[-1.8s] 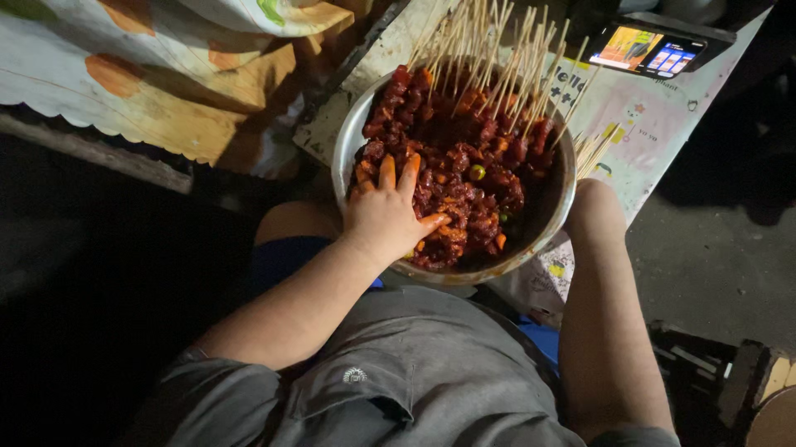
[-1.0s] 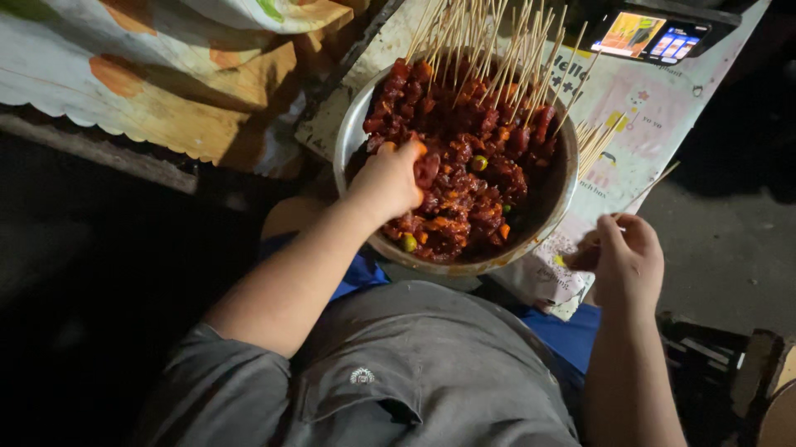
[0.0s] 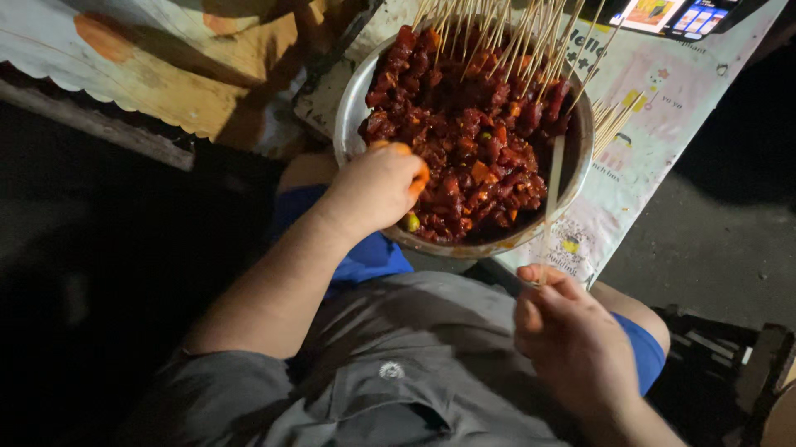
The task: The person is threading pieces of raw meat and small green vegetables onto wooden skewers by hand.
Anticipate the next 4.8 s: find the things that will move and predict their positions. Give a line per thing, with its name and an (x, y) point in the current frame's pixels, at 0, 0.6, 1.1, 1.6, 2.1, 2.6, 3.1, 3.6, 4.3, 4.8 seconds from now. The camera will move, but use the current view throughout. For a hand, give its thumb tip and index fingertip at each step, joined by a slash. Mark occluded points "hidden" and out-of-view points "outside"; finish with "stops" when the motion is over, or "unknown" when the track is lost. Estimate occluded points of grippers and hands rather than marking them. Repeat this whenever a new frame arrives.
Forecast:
wooden skewer: (551, 211) (532, 220) (514, 226) (531, 225) (546, 219) (545, 222) (549, 224) (545, 222) (527, 224) (490, 239)
left hand: (420, 185)/(419, 179) (415, 182)/(417, 175) (386, 189)/(383, 180) (419, 199)/(437, 167) (472, 236)/(524, 207) (425, 202)/(446, 183) (422, 178)/(416, 178) (478, 180)/(478, 177) (466, 149)/(483, 164) (463, 141)/(481, 150)
right hand: (551, 284)/(527, 269) (544, 291)/(527, 288) (531, 300)/(517, 293) (542, 302)/(528, 295) (548, 297)/(535, 289) (547, 295)/(535, 286) (548, 293)/(535, 280) (546, 296)/(537, 289) (526, 295)/(517, 284) (509, 300)/(505, 293)

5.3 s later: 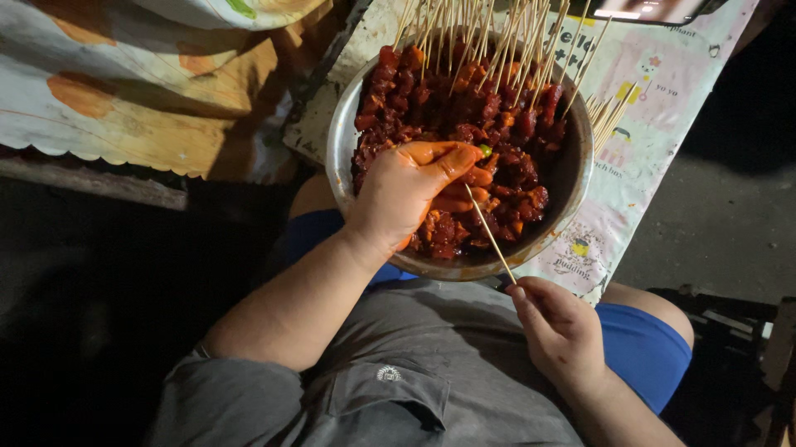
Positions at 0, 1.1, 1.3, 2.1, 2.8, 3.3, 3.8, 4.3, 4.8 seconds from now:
wooden skewer: (491, 237) (494, 240) (495, 240) (499, 246) (503, 236) (499, 237) (501, 238) (516, 214) (528, 210)
red marinated meat chunk: (466, 165) (473, 178) (476, 179) (484, 187) (486, 175) (482, 180) (485, 185) (521, 210) (527, 206)
left hand: (462, 150)/(480, 155) (464, 160)/(481, 154) (471, 166)/(485, 160) (473, 176)/(497, 190) (451, 143)/(499, 155) (462, 160)/(490, 160) (471, 170)/(495, 174) (496, 206)/(511, 189) (470, 193)/(468, 175)
right hand: (518, 297)/(511, 289) (519, 298)/(515, 290) (519, 298)/(519, 291) (518, 300)/(516, 290) (517, 297)/(516, 286) (516, 295)/(518, 285) (516, 293)/(519, 284) (524, 285)/(526, 275) (535, 278)/(530, 272)

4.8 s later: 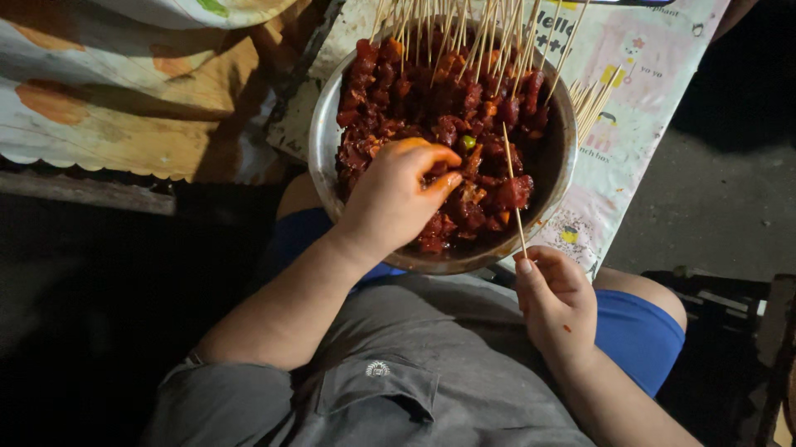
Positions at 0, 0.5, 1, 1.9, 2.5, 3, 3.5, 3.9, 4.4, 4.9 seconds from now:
wooden skewer: (515, 196) (510, 197) (509, 198) (475, 219) (481, 217) (487, 212) (495, 204) (507, 197) stops
red marinated meat chunk: (514, 192) (509, 192) (507, 197) (473, 221) (480, 217) (489, 217) (495, 208) (505, 200) stops
red marinated meat chunk: hidden hidden (443, 161) (440, 152) (453, 160) (478, 194) (486, 186) (497, 176) stops
left hand: (455, 182)/(452, 164) (445, 210)/(452, 201) (441, 154)/(457, 147) (436, 136)/(452, 130) (434, 140)/(463, 140) (467, 173)/(490, 172) (446, 153)/(466, 149) (401, 132)/(400, 120) (428, 170)/(432, 155) (422, 158)/(417, 152)
right hand: (525, 264)/(519, 259) (523, 267)/(517, 261) (523, 269)/(517, 264) (502, 283)/(499, 275) (504, 280)/(507, 269) (504, 280)/(507, 270) (513, 275)/(513, 265) (522, 270)/(520, 260) stops

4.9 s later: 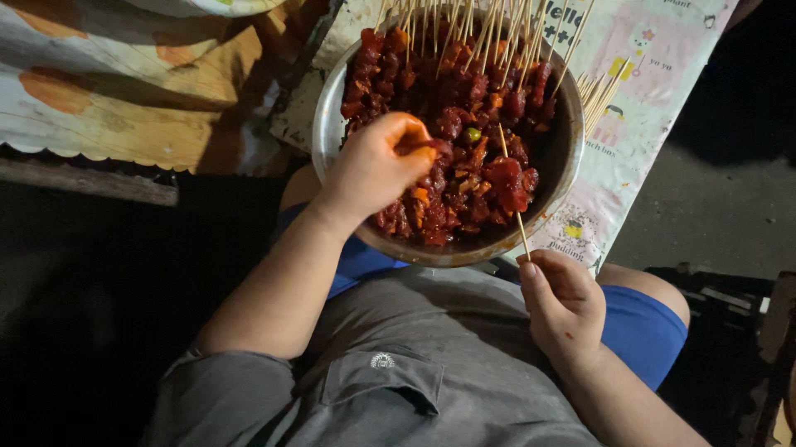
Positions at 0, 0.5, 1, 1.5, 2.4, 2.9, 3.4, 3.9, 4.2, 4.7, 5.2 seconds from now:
wooden skewer: (515, 195) (502, 202) (477, 213) (480, 213) (479, 212) (483, 215) (485, 211) (481, 217) (482, 223) (483, 216) (489, 219)
red marinated meat chunk: (512, 199) (501, 207) (475, 217) (477, 218) (482, 220) (486, 225) (488, 220) (482, 225) (486, 232) (485, 226) (494, 230)
red marinated meat chunk: (505, 174) (494, 182) (464, 196) (467, 198) (473, 201) (478, 208) (480, 201) (476, 208) (478, 218) (476, 210) (485, 215)
red marinated meat strip: (423, 147) (415, 142) (406, 123) (423, 131) (450, 155) (469, 183) (461, 165) (458, 173) (466, 185) (458, 181) (469, 188)
left hand: (430, 155)/(425, 149) (436, 149)/(444, 134) (425, 125)/(422, 111) (440, 138)/(443, 126) (433, 133)/(461, 140) (462, 165)/(475, 154) (436, 137)/(464, 117) (460, 150)/(475, 137) (473, 174)/(487, 169) (448, 145)/(472, 139) (466, 153)/(495, 172)
right hand: (528, 272)/(524, 261) (519, 274)/(517, 266) (504, 282)/(502, 271) (507, 282)/(503, 272) (507, 283)/(506, 272) (508, 284)/(508, 274) (513, 284)/(508, 276) (506, 286)/(505, 275) (507, 288)/(506, 281) (511, 285)/(512, 276) (515, 290)/(516, 278)

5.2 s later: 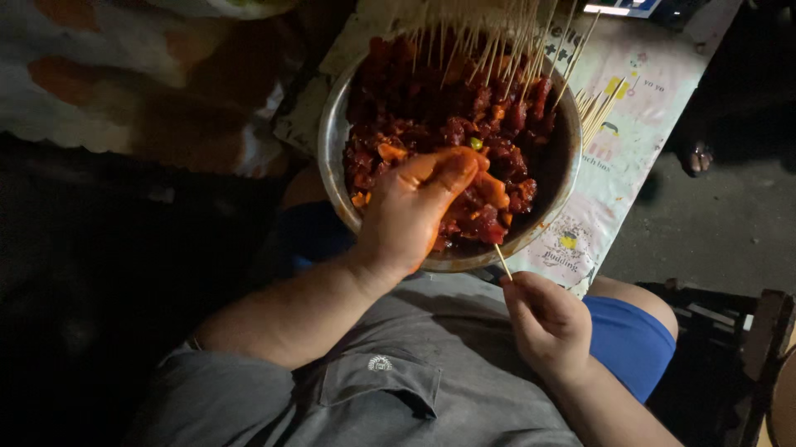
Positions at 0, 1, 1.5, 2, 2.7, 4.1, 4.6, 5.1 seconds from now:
wooden skewer: (485, 221) (496, 208) (492, 203) (501, 209) (497, 198) (519, 195) stops
red marinated meat chunk: (490, 232) (496, 207) (492, 207) (502, 232) (503, 234) (520, 224) stops
red marinated meat chunk: (481, 217) (491, 191) (483, 185) (497, 209) (499, 215) (518, 205) stops
red marinated meat strip: (468, 191) (486, 165) (480, 157) (493, 158) (494, 193) (514, 181) stops
left hand: (466, 156)/(494, 176) (505, 213)/(516, 203) (494, 195)/(517, 205) (495, 202)/(510, 181) (495, 213)/(514, 180) (406, 140)/(403, 124) (435, 159)/(435, 158) (434, 160)/(429, 155)
right hand: (510, 293)/(511, 281) (511, 284)/(503, 275) (506, 285)/(504, 278) (511, 285)/(507, 277) (511, 283)/(507, 275) (532, 274)/(520, 269) stops

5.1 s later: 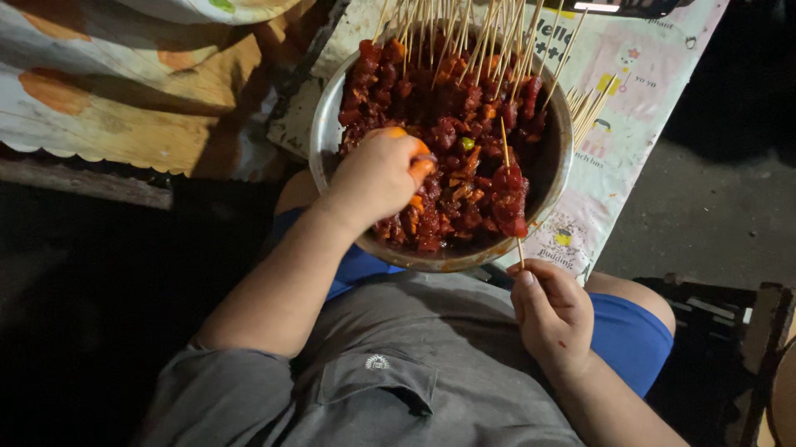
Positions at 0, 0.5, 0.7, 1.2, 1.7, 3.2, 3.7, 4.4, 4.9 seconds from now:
wooden skewer: (512, 196) (510, 195) (508, 196) (506, 194) (512, 197) (503, 196) (472, 209) (467, 218) (469, 217)
red marinated meat chunk: (512, 225) (509, 226) (508, 226) (506, 225) (512, 227) (506, 225) (480, 235) stops
red marinated meat chunk: (510, 206) (508, 207) (504, 207) (503, 207) (509, 208) (502, 207) (473, 218) (468, 227) (469, 224)
red marinated meat strip: (509, 181) (506, 182) (503, 182) (503, 183) (508, 183) (499, 183) (465, 198) (459, 208) (460, 206)
small marinated meat piece: hidden hidden hidden hidden hidden (422, 128) (425, 123) (432, 138) (436, 155)
left hand: (428, 165)/(423, 161) (397, 153)/(400, 136) (435, 136)/(438, 116) (425, 135)/(422, 126) (407, 136)/(421, 117) (424, 134)/(439, 112) (421, 119)/(431, 113) (434, 135)/(442, 125) (431, 144)/(445, 144)
right hand: (526, 276)/(515, 272) (523, 277)/(513, 273) (523, 276)/(512, 271) (523, 276)/(512, 271) (525, 278)/(514, 272) (522, 276)/(512, 270) (504, 286)/(495, 281) stops

